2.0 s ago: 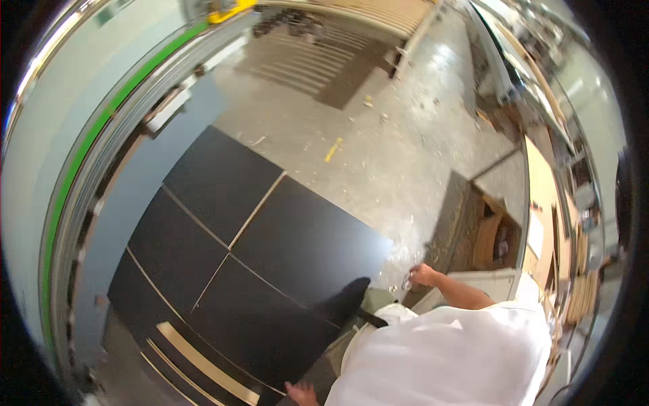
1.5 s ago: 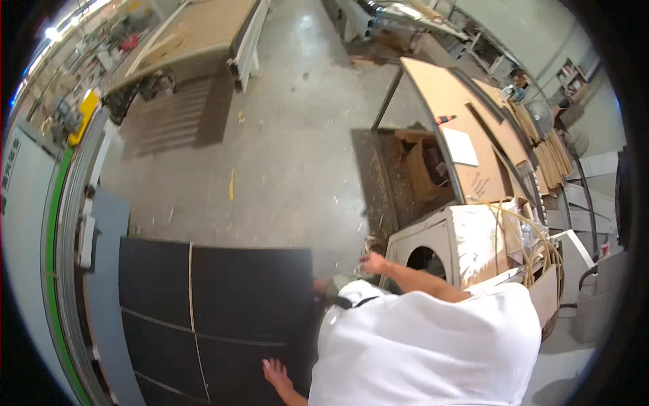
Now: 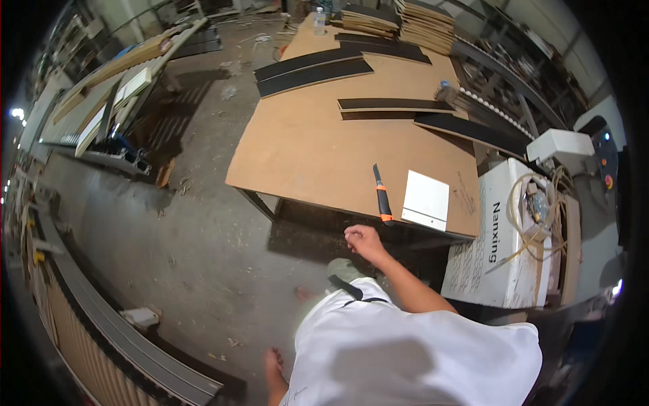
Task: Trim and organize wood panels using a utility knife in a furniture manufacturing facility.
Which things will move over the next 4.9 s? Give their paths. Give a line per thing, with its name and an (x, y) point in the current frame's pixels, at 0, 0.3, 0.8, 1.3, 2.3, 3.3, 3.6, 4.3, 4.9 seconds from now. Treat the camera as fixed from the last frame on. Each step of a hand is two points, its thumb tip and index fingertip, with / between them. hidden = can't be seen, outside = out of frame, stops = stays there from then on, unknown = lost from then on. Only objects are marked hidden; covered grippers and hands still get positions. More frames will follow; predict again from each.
long black wood panel: (396, 105) (396, 105) (381, 116) (317, 126) (307, 109) stops
long black wood panel with chipped corner: (473, 131) (473, 131) (473, 131) (426, 128) (357, 89) (310, 76) (315, 66) (348, 41) (348, 41)
long black wood panel: (307, 63) (307, 63) (307, 63) (307, 63) (307, 63) (307, 63) (307, 63) (320, 68) (307, 63)
left hand: (269, 346)/(276, 349) (204, 289)/(206, 290) (205, 187)/(203, 187) (288, 161)/(280, 130) (323, 143)/(307, 106) (295, 100)/(289, 83) (300, 83)/(299, 65) (330, 68)/(327, 52) (310, 75)/(307, 60)
right hand: (348, 237)/(345, 234) (376, 158)/(373, 162) (369, 123)/(370, 129) (431, 139)/(428, 143) (349, 115)/(339, 120) (346, 139)/(355, 134) (346, 145)/(357, 140) (340, 149)/(354, 143) (346, 143)/(358, 141)

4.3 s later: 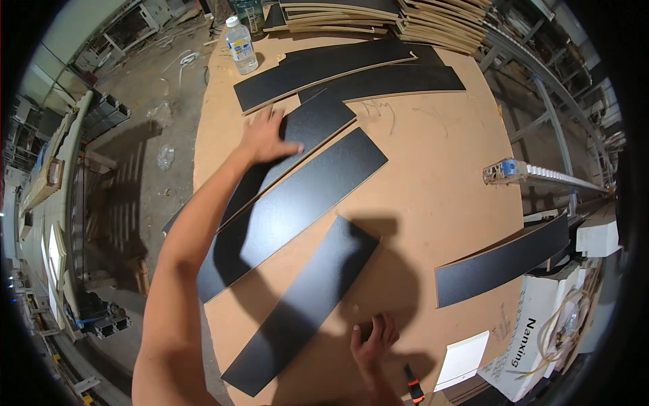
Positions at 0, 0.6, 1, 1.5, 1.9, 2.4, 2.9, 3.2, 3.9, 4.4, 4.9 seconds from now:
long black wood panel: (279, 155) (257, 168) (280, 188) (287, 204) (301, 185) (316, 70) stops
long black wood panel: (291, 208) (291, 208) (291, 208) (291, 208) (291, 208) (291, 208) (273, 219) (257, 283) (254, 339) (261, 363) (270, 302)
long black wood panel: (505, 265) (505, 265) (505, 265) (505, 265) (505, 265) (505, 265) (454, 240) (433, 264) (396, 317) (397, 322) (393, 318)
left hand: (299, 152)/(281, 108) (266, 198)/(248, 158) (291, 218)/(262, 174) (296, 242)/(274, 196) (302, 220)/(290, 174) (325, 156)/(305, 108) (268, 261)/(247, 219) (240, 288)/(271, 293) (242, 337)/(272, 340) (232, 346)/(285, 353) (239, 304)/(241, 310)
right hand: (357, 330)/(376, 317) (365, 320)/(382, 310) (366, 316)/(381, 307) (366, 318)/(381, 308) (365, 318)/(382, 307) (363, 323)/(377, 313) (441, 261)/(436, 263) (427, 288)/(427, 296) (405, 348)/(402, 338) (405, 353)/(401, 344) (400, 349)/(391, 347)

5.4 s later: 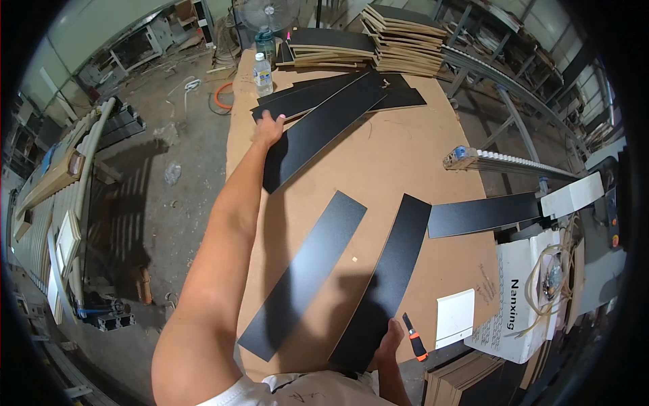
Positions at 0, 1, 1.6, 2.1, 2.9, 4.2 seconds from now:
long black wood panel: (322, 126) (337, 129) stops
long black wood panel: (388, 282) (294, 258) (294, 252) stops
long black wood panel: (485, 214) (485, 214) (438, 239) (328, 253) (316, 273) (291, 285)
long black wood panel: hidden hidden (537, 219) (537, 219) (430, 272) (329, 348)
left hand: (286, 118)/(279, 123) (310, 297)/(287, 259) (323, 279)/(299, 245) (317, 284)/(295, 247) (310, 309)/(286, 278) (243, 392)/(239, 385)
right hand: (393, 320)/(387, 328) (393, 263)/(394, 265) (403, 265)/(403, 257) (445, 258)/(446, 261) (403, 315)/(410, 308) (425, 289)/(430, 274)

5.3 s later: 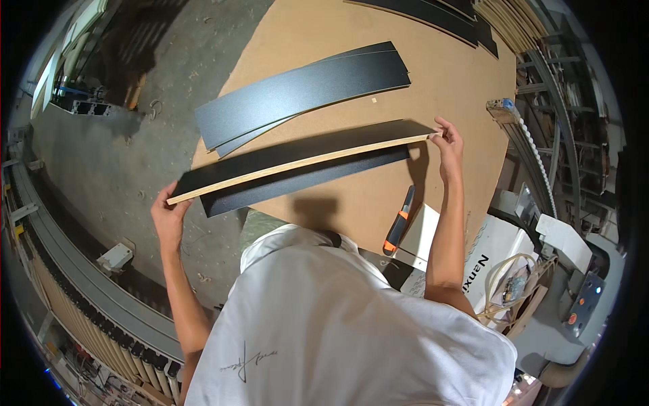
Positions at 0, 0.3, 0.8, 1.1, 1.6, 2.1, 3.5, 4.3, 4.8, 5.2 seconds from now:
long black wood panel: (248, 137) (248, 137) (248, 137) (248, 137) (248, 137) (248, 137) (292, 128) (303, 170) (271, 178) (271, 164)
long black wood panel: (306, 91) (306, 91) (306, 91) (304, 99) (305, 143) (304, 173) (299, 178) hidden hidden (264, 173)
long black wood panel: (304, 154) (300, 174) (302, 172) (302, 172) (302, 172) (302, 172) hidden hidden hidden (261, 174)
long black wood panel: (307, 182) (307, 182) hidden hidden hidden hidden hidden hidden hidden (255, 182)
left hand: (186, 192)/(179, 183) (196, 196)/(197, 214) (184, 161)/(180, 154) (209, 142)/(203, 133) (193, 206)/(183, 175) (197, 196)/(195, 212) (171, 159)/(161, 154) (215, 197)/(201, 195) (165, 150)/(160, 150) (191, 92)/(176, 98)
right hand: (433, 134)/(437, 121) (411, 143)/(416, 124) (406, 84)/(416, 75) (406, 89)/(409, 78) (437, 135)/(439, 115) (415, 146)/(420, 118) (454, 132)/(462, 109) (403, 158)/(416, 146) (351, 211)/(376, 211) (359, 230)/(359, 235)

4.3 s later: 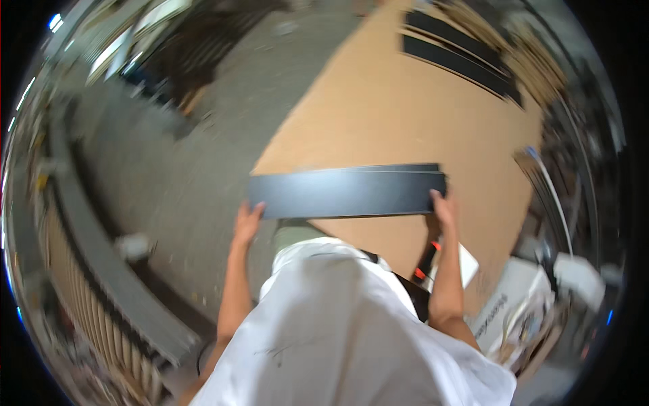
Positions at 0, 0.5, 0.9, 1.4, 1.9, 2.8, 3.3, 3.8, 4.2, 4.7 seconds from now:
orange and black utility knife: (427, 261) (427, 261) (427, 261) (427, 261) (432, 246) (318, 283) (316, 277) (324, 296) (366, 267) (334, 273)
long black wood panel: (347, 193) (316, 197) (320, 181) (330, 173) (316, 185) (345, 205) (345, 215) stops
long black wood panel: hidden hidden (317, 185) (328, 177) (324, 198) (347, 233) (345, 249) (346, 251) stops
long black wood panel: hidden hidden (310, 189) (320, 176) (312, 192) (339, 213) (339, 224) (340, 226) stops
long black wood panel: hidden hidden (305, 193) (315, 178) (304, 188) (331, 199) (333, 206) stops
left hand: (260, 206)/(245, 203) (220, 153)/(214, 153) (256, 106)/(240, 109) (332, 211)/(355, 182) (313, 216)/(327, 198) (329, 222)/(356, 222) (328, 252)/(353, 245) stops
right hand: (434, 191)/(445, 182) (386, 233)/(407, 237) (392, 250)/(390, 257) (397, 238)/(393, 247) (409, 259)/(420, 258) (303, 280)/(296, 272) (304, 272)/(297, 264) (317, 288)/(314, 278) (361, 258)/(350, 249) (324, 271)/(327, 263)

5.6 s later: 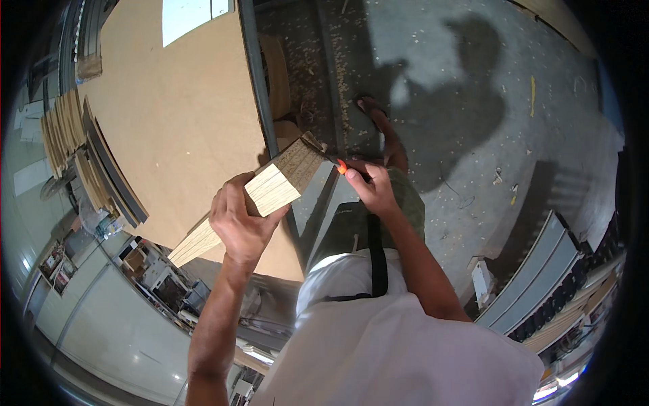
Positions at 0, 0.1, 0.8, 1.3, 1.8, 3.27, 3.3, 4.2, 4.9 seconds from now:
orange and black utility knife: (341, 165) (335, 158) (309, 123) (352, 148) (459, 140) (330, 157) (331, 159) (343, 200) (332, 205)
long black wood panel: (243, 197) (243, 198) (241, 199) (229, 206) (224, 196) (233, 232) (235, 232) (232, 224) (228, 231)
long black wood panel: (246, 201) (247, 202) (243, 203) (232, 210) (227, 198) (241, 240) (245, 241) (235, 228) (231, 235)
long black wood panel: (249, 205) (250, 206) (246, 207) (235, 215) (231, 201) (246, 245) (250, 246) (239, 231) (234, 239)
long black wood panel: (253, 209) (253, 210) (250, 211) (239, 219) (234, 204) (250, 249) (254, 250) (242, 235) (237, 242)
left hand: (283, 194)/(250, 177) (284, 195)/(251, 178) (286, 197)/(252, 181) (289, 189)/(254, 169) (237, 219)/(211, 214) (281, 222)/(232, 211) (298, 225)/(245, 199) (267, 216)/(251, 188) (282, 208)/(249, 195)
right hand: (349, 171)/(344, 164) (343, 166)/(339, 158) (315, 126)/(315, 127) (347, 170)/(348, 173) (448, 158)/(448, 156) (298, 151)/(309, 157) (299, 151)/(309, 156) (342, 192)/(338, 208) (331, 205)/(333, 218)

